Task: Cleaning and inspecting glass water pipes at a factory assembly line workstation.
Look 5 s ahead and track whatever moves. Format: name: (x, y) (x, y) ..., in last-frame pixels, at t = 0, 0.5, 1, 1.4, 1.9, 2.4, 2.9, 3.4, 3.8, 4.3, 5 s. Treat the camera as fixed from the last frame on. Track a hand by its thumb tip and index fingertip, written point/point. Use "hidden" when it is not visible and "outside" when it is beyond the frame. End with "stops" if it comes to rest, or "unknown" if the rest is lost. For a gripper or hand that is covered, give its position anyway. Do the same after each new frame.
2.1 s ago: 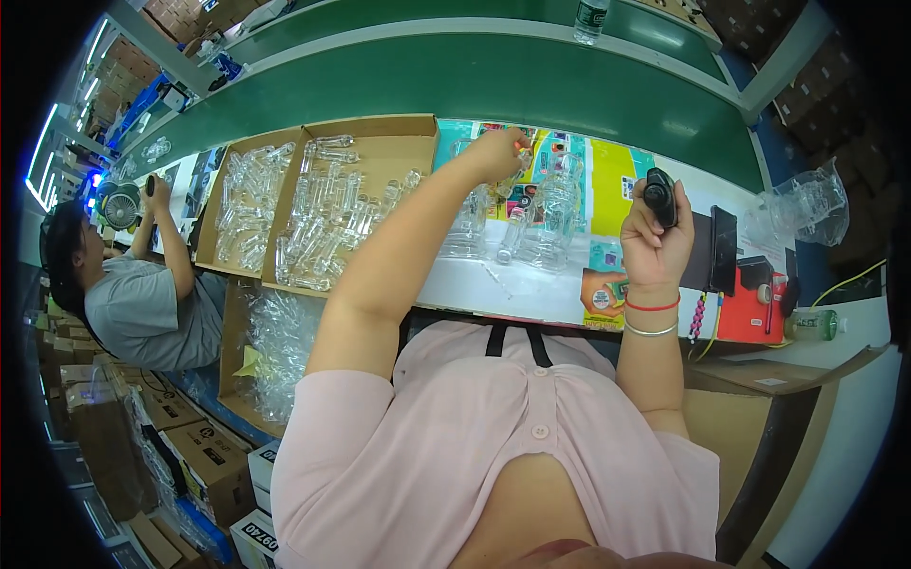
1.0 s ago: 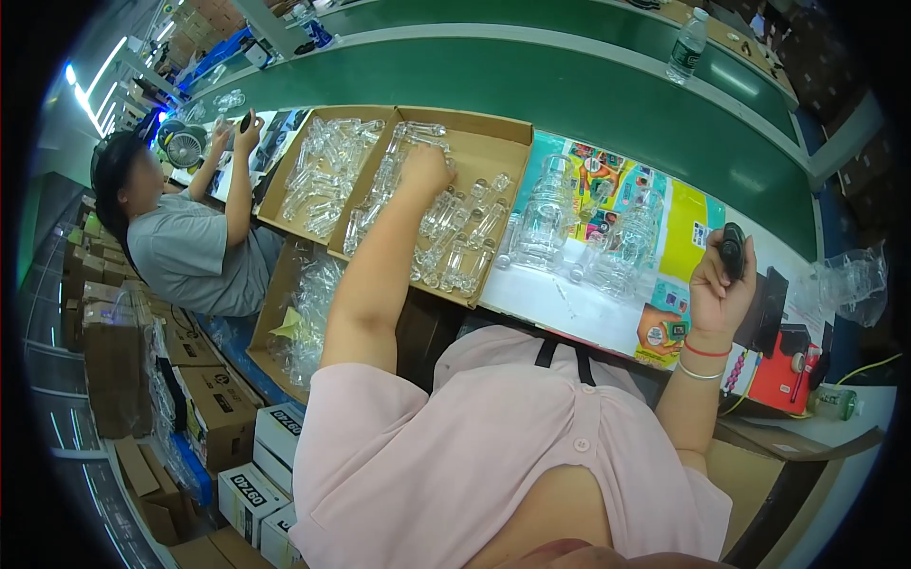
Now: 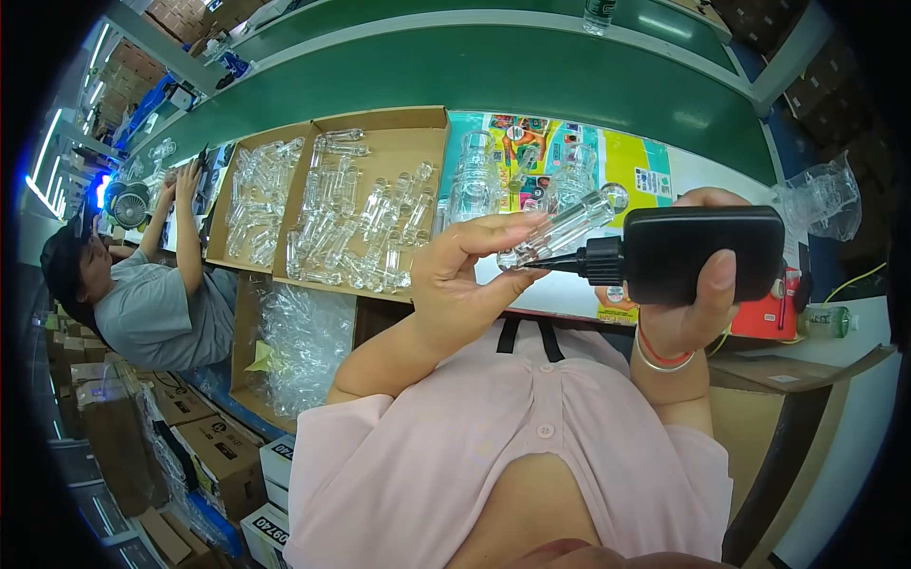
black glue bottle: (690, 255) (682, 290) (687, 267) (683, 296) (661, 346) (664, 366) (662, 368) (692, 316) (730, 174) (715, 174) (709, 181)
small glass handle: (564, 228) (562, 224) (567, 234) (548, 234) (536, 244) (534, 268) (533, 273) (538, 273) (547, 264) (519, 254) (570, 219)
left hand: (536, 278)/(518, 239) (535, 278)/(518, 241) (535, 277)/(532, 245) (526, 269)/(534, 242) (526, 270)/(533, 230) (537, 299)/(523, 232) (534, 296)/(518, 235) (532, 293)/(520, 239) (532, 269)/(528, 217) (508, 229)/(524, 207) (555, 197)/(571, 200)
right hand: (729, 260)/(710, 190) (689, 316)/(719, 231) (711, 274)/(704, 206) (685, 313)/(713, 234) (623, 382)/(698, 302) (638, 407)/(715, 360) (637, 409)/(717, 362) (690, 354)/(758, 262) (759, 192)/(750, 166) (707, 168)/(720, 169) (609, 209)/(606, 167)

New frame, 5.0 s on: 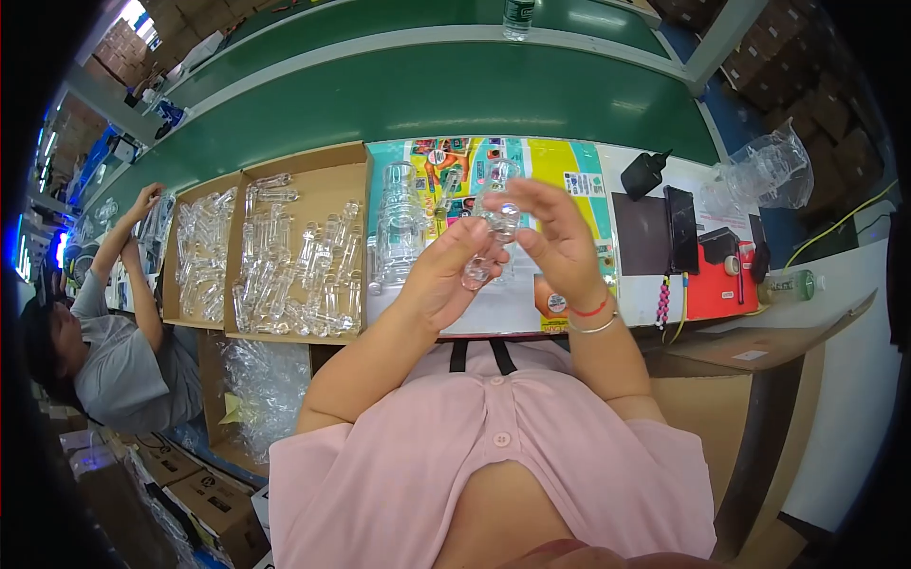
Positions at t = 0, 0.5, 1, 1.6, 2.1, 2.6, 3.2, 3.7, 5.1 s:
small glass handle: (491, 245) (543, 242) (574, 305) (515, 315) (460, 336) (476, 354) (491, 370) (461, 391) (419, 293)
clear glass vase: (498, 192) (508, 226) (464, 251) (432, 270) (394, 276) (451, 440) (439, 326) (439, 347) (355, 335)
left hand: (475, 223)/(494, 223) (497, 240)/(491, 208) (452, 318)/(443, 219) (442, 346)/(410, 238) (408, 361)/(398, 244) (445, 450)/(456, 384) (412, 366)/(426, 290) (415, 329)/(481, 294) (402, 373)/(378, 275)
right hand: (527, 231)/(523, 186) (567, 211)/(551, 207) (611, 236)/(556, 207) (557, 279)/(515, 226) (529, 301)/(481, 215) (514, 397)/(444, 376) (483, 243)/(441, 279) (499, 304)/(462, 281) (486, 304)/(460, 281)

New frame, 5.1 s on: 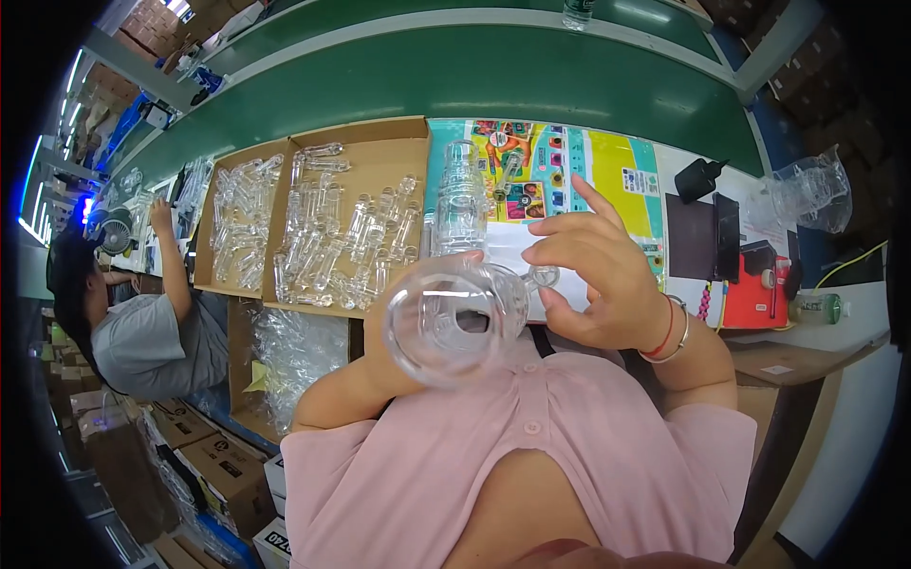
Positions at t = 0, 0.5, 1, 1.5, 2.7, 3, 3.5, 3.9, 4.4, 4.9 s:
small glass handle: (542, 277) (505, 126) (586, 55) (575, 65) stops
clear glass vase: (458, 316) (429, 185) (565, 52) (545, 61) stops
clear glass vase: (460, 199) (460, 199) (460, 199) (460, 199) (525, 226) (533, 209) (559, 212) (553, 212) (559, 255) (543, 473)
small glass handle: (510, 168) (510, 168) (510, 168) (510, 168) (620, 215) (635, 209) (618, 240) (611, 246) (612, 281) hidden
left hand: (471, 354)/(453, 253) (411, 225)/(404, 173) (459, 224)/(436, 184) (462, 208)/(431, 181) (511, 244)/(488, 186) (511, 243)/(478, 184) (523, 294)/(454, 180) (527, 300)/(465, 192) (512, 339)/(477, 231) (503, 439)/(545, 390)
right hand: (559, 291)/(539, 266) (492, 282)/(489, 224) (576, 93)/(579, 53) (524, 123)/(541, 94) (628, 176)/(599, 166) (633, 174)/(606, 161) (621, 211)/(572, 186) (607, 226)/(572, 193) (634, 167)/(541, 147) (605, 430)/(527, 394)

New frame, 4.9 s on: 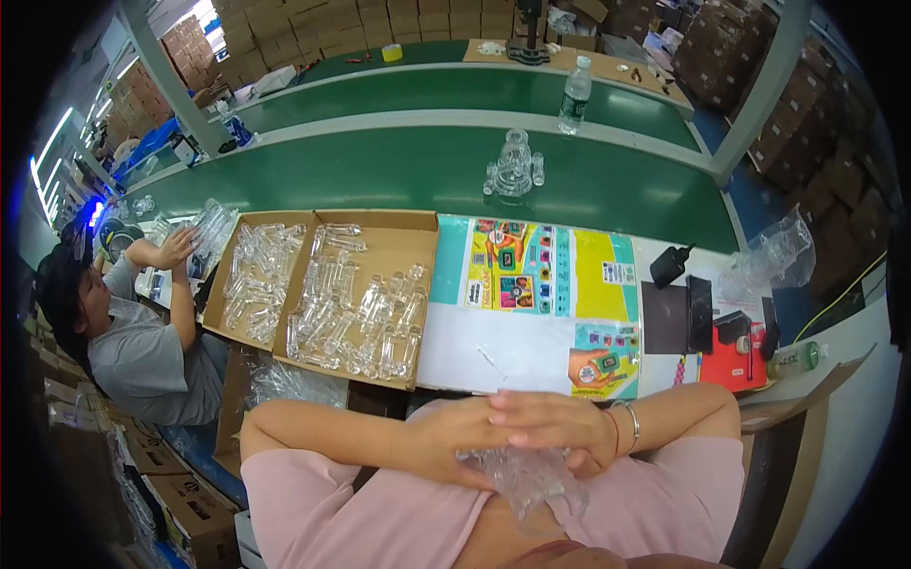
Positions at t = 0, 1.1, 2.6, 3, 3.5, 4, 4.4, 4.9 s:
clear glass vase: (530, 477) (527, 359) (336, 161) (334, 160) (309, 160) stops
small glass handle: hidden (596, 378) (353, 172) hidden hidden hidden hidden hidden
left hand: (491, 484)/(530, 436) (504, 417)/(505, 347) (336, 155)/(331, 153) (318, 168)/(310, 160) (448, 258)/(475, 232) (530, 316)/(571, 298) (581, 362)/(620, 339) (610, 401)/(644, 380)
right hand: (581, 459)/(514, 433) (569, 297)/(517, 321) (535, 365)/(543, 336) (522, 355)/(531, 333) (677, 412)/(688, 392) outside outside/(715, 561) outside/(714, 557)

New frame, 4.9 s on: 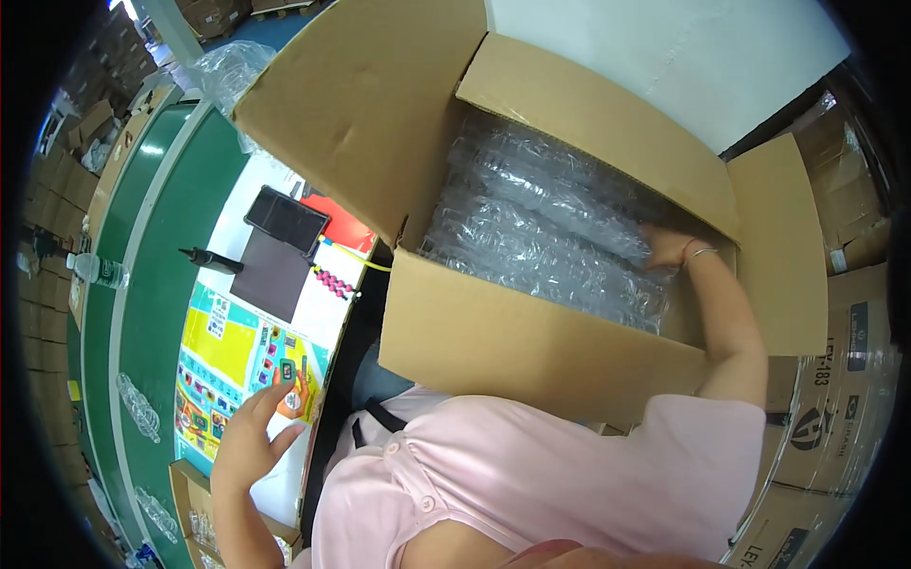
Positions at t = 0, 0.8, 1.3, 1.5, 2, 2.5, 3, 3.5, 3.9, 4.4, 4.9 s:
stack of plastic-wrapped glass vases: (562, 199) (474, 202) (492, 226) (504, 255) (368, 429) (116, 322) (101, 397) (103, 434) (142, 415) (140, 435) (140, 443)
clear glass vase: hidden hidden hidden hidden hidden hidden hidden hidden (66, 424) (171, 381) (174, 390)
clear plastic bag: hidden hidden hidden hidden hidden hidden hidden hidden (66, 387) (174, 375) (158, 370)
clear glass vase: hidden hidden hidden hidden hidden hidden hidden hidden (114, 446) (114, 464) (110, 469)
clear plastic bag: hidden hidden hidden hidden hidden hidden hidden hidden (88, 430) (91, 454) (87, 460)
left hand: (300, 429)/(289, 382) (471, 307)/(472, 235) (510, 345)/(550, 303) (514, 421)/(560, 417) outside/(242, 564) (227, 438)/(189, 433) (202, 439)/(156, 431) (156, 459)/(110, 455) (150, 464)/(117, 448) (151, 474)/(120, 455) (143, 475)/(115, 458)
right hand: (652, 269)/(646, 232) (556, 157)/(549, 176) (401, 126)/(390, 158) (445, 97)/(423, 128) (583, 128)/(538, 126) unknown

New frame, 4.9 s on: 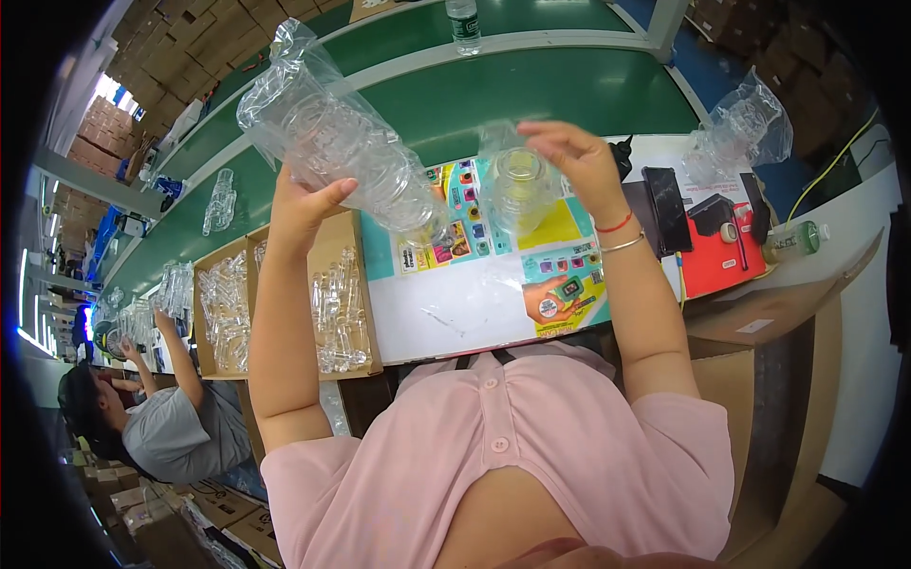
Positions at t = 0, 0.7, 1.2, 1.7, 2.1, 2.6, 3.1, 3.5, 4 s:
stack of plastic-wrapped glass vases: (349, 149) (348, 156) (349, 153) (350, 198) stops
clear plastic bag: (510, 156) (708, 163) (670, 172) (577, 222) (513, 289) (426, 317) (694, 190) (677, 232) (565, 239)
clear glass vase: (310, 125) (296, 130) (256, 103) (170, 297) (366, 277) (375, 286) (393, 286) (379, 272) (367, 282)
clear plastic bag: (296, 85) (303, 94) (269, 88) (155, 302) (388, 284) (376, 265) (601, 117) (604, 190) (502, 255)
left hand: (355, 181)/(327, 127) (325, 176)/(286, 100) (217, 70)/(239, 39) (81, 411)/(55, 305) (399, 287)/(350, 236) (416, 312)/(354, 232) (421, 306)/(396, 248) (406, 289)/(376, 243) (372, 204)/(318, 147)
right hand: (540, 152)/(530, 138) (778, 36)/(753, 33) (678, 9)/(680, 4) (532, 117)/(514, 94) (441, 216)/(421, 177) (390, 214)/(388, 210) (699, 66)/(698, 29) (696, 52)/(657, 8) (481, 101)/(465, 93)

